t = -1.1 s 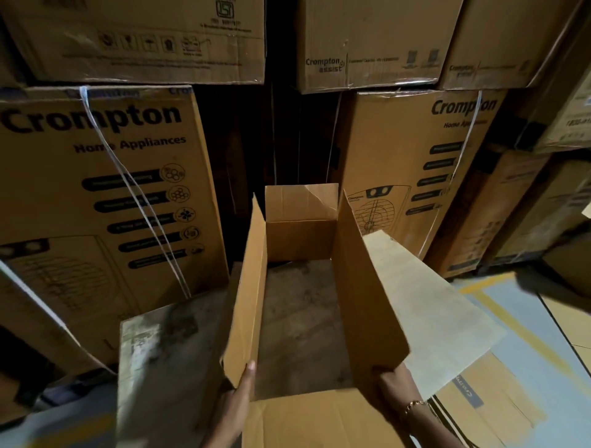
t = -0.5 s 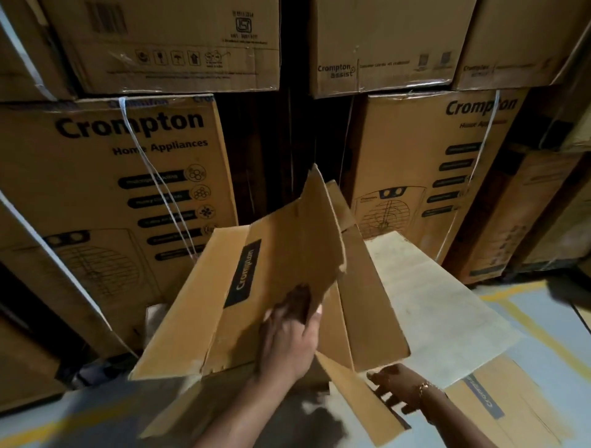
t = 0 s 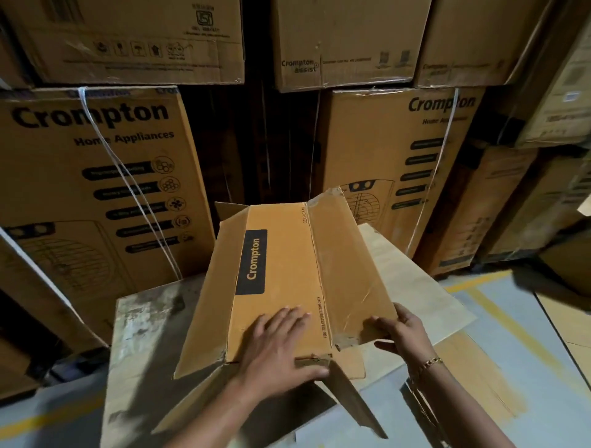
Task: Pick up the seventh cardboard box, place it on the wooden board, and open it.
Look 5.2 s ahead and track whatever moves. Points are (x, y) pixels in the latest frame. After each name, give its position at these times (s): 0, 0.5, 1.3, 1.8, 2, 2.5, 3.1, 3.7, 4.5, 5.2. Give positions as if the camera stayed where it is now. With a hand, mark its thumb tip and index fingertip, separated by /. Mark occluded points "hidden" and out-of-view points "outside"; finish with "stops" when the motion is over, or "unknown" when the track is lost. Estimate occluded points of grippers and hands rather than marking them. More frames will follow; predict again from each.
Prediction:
brown Crompton cardboard box: (282, 291) (291, 292) (303, 323) (297, 331) (296, 339) (293, 335) (352, 324) (583, 312) outside (539, 315)
left hand: (328, 368)/(309, 307) (235, 379)/(244, 327) (200, 427)/(233, 385) outside/(232, 426) outside/(240, 442) (222, 414)/(209, 433) (276, 396)/(269, 411) (475, 358)/(479, 376) (533, 322)/(529, 332) (521, 357)/(518, 367)
right hand: (376, 320)/(376, 308) (327, 379)/(326, 317) (407, 375)/(370, 363) (395, 403)/(364, 386) (388, 437)/(362, 411) (380, 380)/(390, 393) (449, 380)/(457, 394) outside outside outside

